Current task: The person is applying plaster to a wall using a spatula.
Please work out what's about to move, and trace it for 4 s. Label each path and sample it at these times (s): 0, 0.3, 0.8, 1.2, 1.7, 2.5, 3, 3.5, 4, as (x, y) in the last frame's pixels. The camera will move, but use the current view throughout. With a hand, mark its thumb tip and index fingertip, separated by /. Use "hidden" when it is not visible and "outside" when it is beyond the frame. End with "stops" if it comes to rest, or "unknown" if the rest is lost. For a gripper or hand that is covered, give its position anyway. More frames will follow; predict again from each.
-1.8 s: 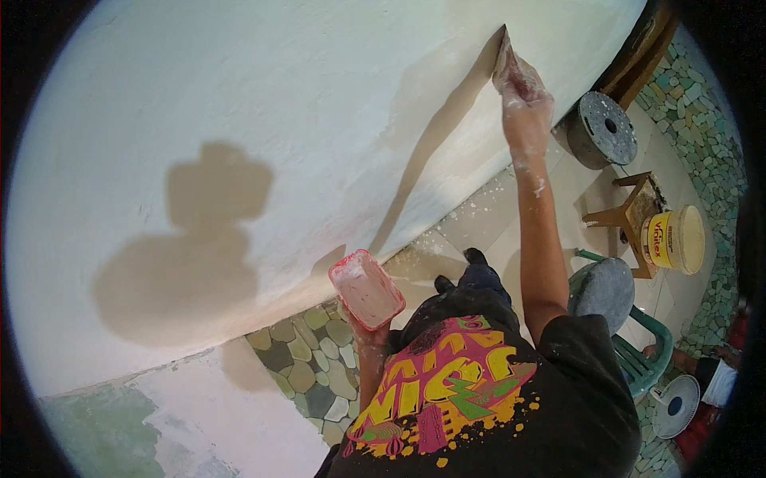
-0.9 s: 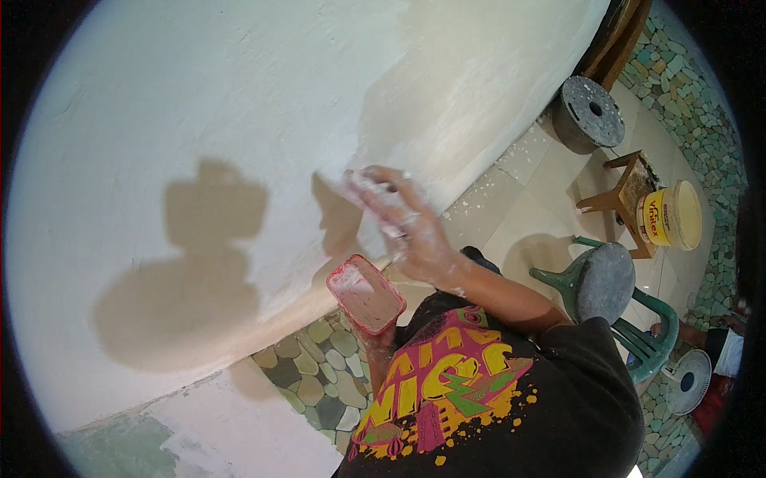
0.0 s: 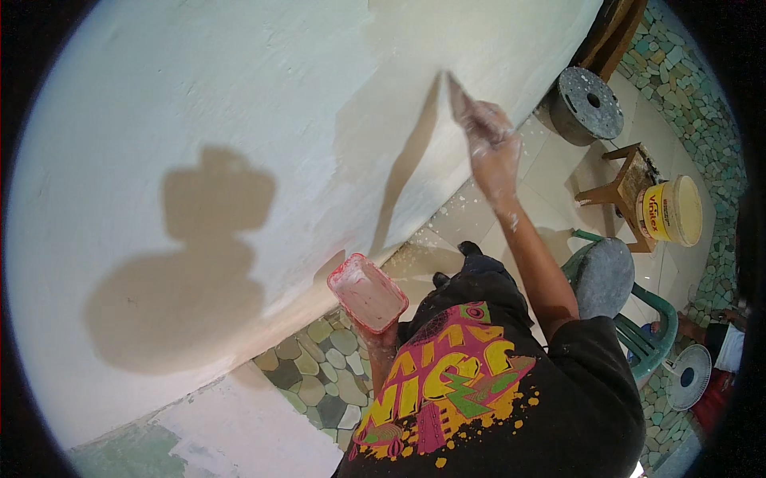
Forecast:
red plastic plaster tub: (367, 293) (372, 294) (384, 281) (395, 276) (409, 269) (400, 266) (390, 272) (389, 276) (383, 284)
plaster-covered red spatula: (461, 100) (411, 150) (454, 102) (462, 110) (442, 111) (413, 123) (403, 129) (470, 71) (490, 88)
left hand: (344, 305)/(357, 283) (349, 305)/(364, 281) (361, 290)/(376, 269) (370, 284)/(386, 263) (387, 277)/(400, 257) (377, 277)/(389, 253) (369, 286)/(379, 260) (368, 290)/(377, 265) (361, 298)/(370, 274)
right hand: (458, 123)/(450, 103) (419, 170)/(411, 141) (453, 127)/(448, 106) (465, 129)/(456, 96) (446, 142)/(442, 107) (422, 148)/(420, 114) (413, 163)/(411, 119) (473, 99)/(469, 74) (484, 112)/(476, 87)

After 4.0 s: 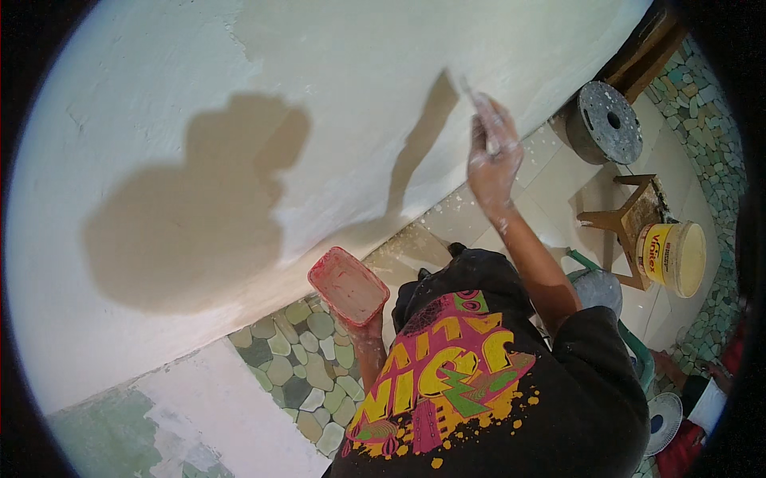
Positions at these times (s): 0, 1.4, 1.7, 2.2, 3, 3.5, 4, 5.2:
red plastic plaster tub: (348, 287) (340, 289) (324, 289) (313, 297) (315, 295) (328, 290) (338, 286) (355, 307)
plaster-covered red spatula: (476, 103) (396, 164) (349, 221) (335, 228) (403, 155) (401, 187) (439, 163) (348, 207)
left hand: (324, 298)/(337, 274) (313, 295)/(331, 274) (300, 292)/(320, 275) (288, 296)/(310, 282) (292, 295)/(312, 281) (304, 292)/(324, 277) (309, 294)/(328, 274) (329, 319)/(348, 293)
right hand: (467, 128)/(459, 101) (393, 184)/(392, 157) (369, 231)/(360, 209) (346, 233)/(336, 216) (382, 182)/(394, 153) (404, 212)/(403, 199) (415, 187)/(418, 162) (366, 215)/(355, 194)

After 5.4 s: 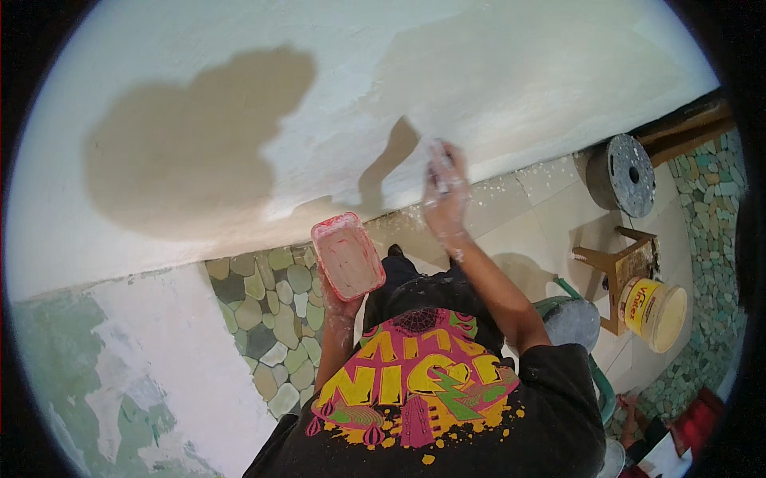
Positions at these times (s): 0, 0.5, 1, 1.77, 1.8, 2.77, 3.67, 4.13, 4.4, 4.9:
red plastic plaster tub: (348, 256) (347, 237) (339, 239) (372, 215) (373, 215) (399, 205) (396, 206) (404, 208) (405, 212) (411, 213)
plaster-covered red spatula: (438, 163) (401, 160) (406, 167) (386, 209) (385, 210) (429, 198) (425, 197) (428, 195) (426, 200) (430, 204)
left hand: (319, 260)/(345, 241) (311, 234)/(342, 219) (306, 233)/(335, 221) (324, 216)/(360, 184) (325, 217)/(360, 184) (358, 215)/(381, 182) (377, 204)/(392, 172) (374, 205)/(390, 177) (365, 212)/(390, 185) (366, 214)/(395, 183)
right hand: (433, 166)/(431, 139) (398, 182)/(391, 160) (416, 188)/(405, 166) (397, 225)/(391, 199) (399, 227)/(391, 200) (441, 199)/(435, 174) (435, 202)/(432, 166) (441, 192)/(434, 164) (439, 195)/(433, 170) (446, 201)/(442, 176)

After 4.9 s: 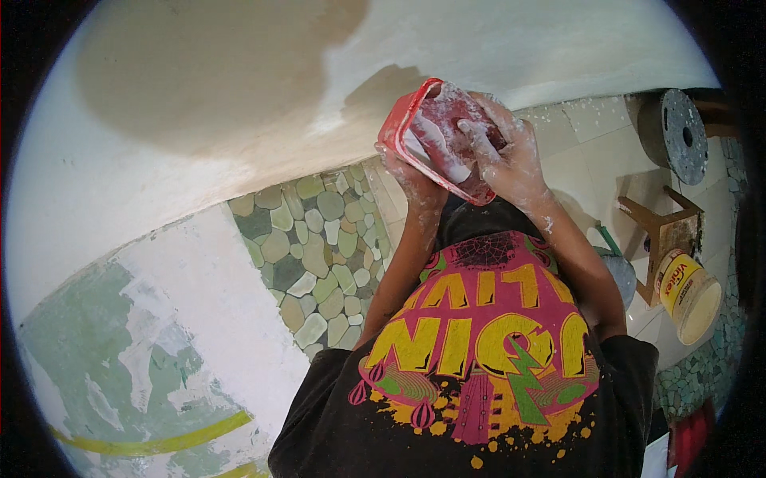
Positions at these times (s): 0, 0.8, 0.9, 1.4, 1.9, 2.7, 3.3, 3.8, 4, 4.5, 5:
red plastic plaster tub: (429, 141) (432, 144) (434, 145) (403, 166) (380, 172) (335, 177) (328, 169) (336, 167) (335, 167) (341, 165) (342, 163)
plaster-covered red spatula: (445, 133) (450, 142) (457, 142) (488, 138) (477, 76) (427, 64) (450, 55) (482, 80) (455, 44) (472, 47) (478, 44)
left hand: (375, 143)/(411, 108) (375, 135)/(414, 106) (376, 136)/(414, 106) (354, 167)/(386, 141) (334, 179)/(363, 150) (295, 173)/(325, 151) (291, 157)/(322, 143) (297, 152)/(328, 140) (296, 153)/(328, 140) (303, 151)/(334, 139) (304, 147)/(337, 135)
right hand: (464, 130)/(459, 100) (456, 139)/(451, 108) (464, 140)/(458, 110) (509, 137)/(508, 119) (478, 97)/(477, 72) (428, 88)/(418, 48) (442, 77)/(450, 42) (471, 88)/(490, 67) (448, 61)/(464, 40) (454, 66)/(461, 33) (466, 71)/(474, 39)

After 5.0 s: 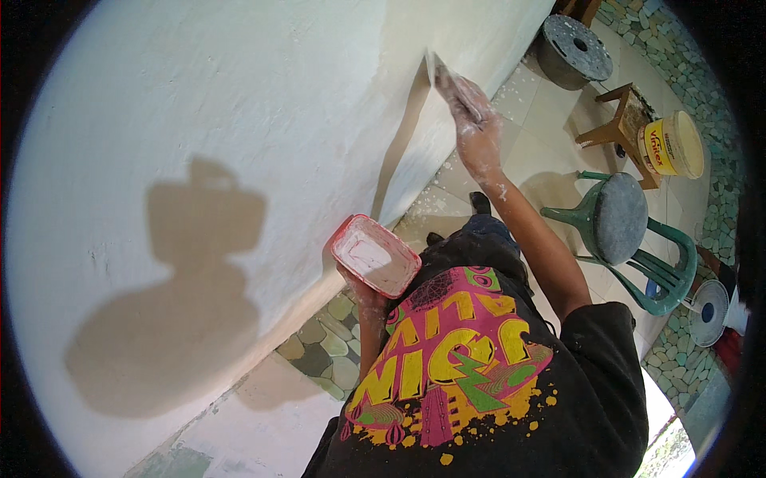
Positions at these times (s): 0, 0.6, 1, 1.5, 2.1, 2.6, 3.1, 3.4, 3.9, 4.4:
red plastic plaster tub: (375, 256) (375, 252) (371, 255) (372, 257) (374, 255) (375, 256) (378, 254) (377, 255) (380, 260) (362, 293)
plaster-covered red spatula: (446, 81) (427, 105) (466, 78) (443, 120) (433, 123) (434, 109) (446, 91) (448, 111) (444, 119) (398, 159)
left hand: (334, 258)/(356, 234) (332, 257)/(357, 231) (333, 260)/(354, 236) (335, 265)/(358, 241) (337, 259)/(359, 237) (339, 260)/(361, 240) (342, 259)/(365, 238) (341, 261)/(364, 238) (345, 272)/(361, 246) (328, 295)/(349, 271)
right hand: (449, 108)/(443, 79) (428, 120)/(420, 98) (471, 93)/(466, 70) (450, 135)/(438, 109) (440, 142)/(428, 115) (447, 129)/(431, 99) (451, 117)/(438, 87) (457, 130)/(444, 105) (456, 138)/(445, 112) (404, 183)/(394, 148)

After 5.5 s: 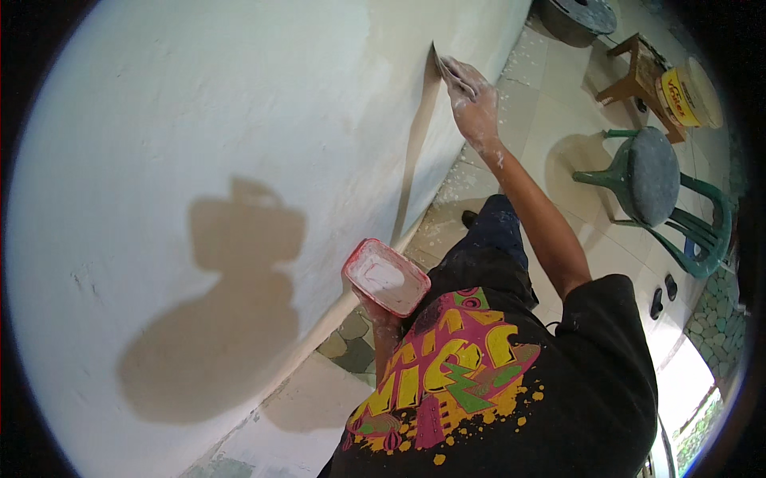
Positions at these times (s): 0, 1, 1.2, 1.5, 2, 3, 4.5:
plaster-covered red spatula: (449, 69) (451, 112) (443, 64) (422, 125) (419, 99) (423, 125) (396, 119)
left hand: (351, 279)/(376, 255) (350, 273)/(374, 251) (352, 277)/(379, 252) (354, 272)/(380, 250) (352, 275)/(380, 250) (358, 274)/(382, 249) (358, 296)/(378, 264)
right hand: (454, 85)/(446, 64) (451, 135)/(442, 101) (446, 89)/(442, 61) (442, 135)/(432, 110) (434, 121)/(423, 95) (437, 141)/(416, 115) (419, 143)/(394, 112)

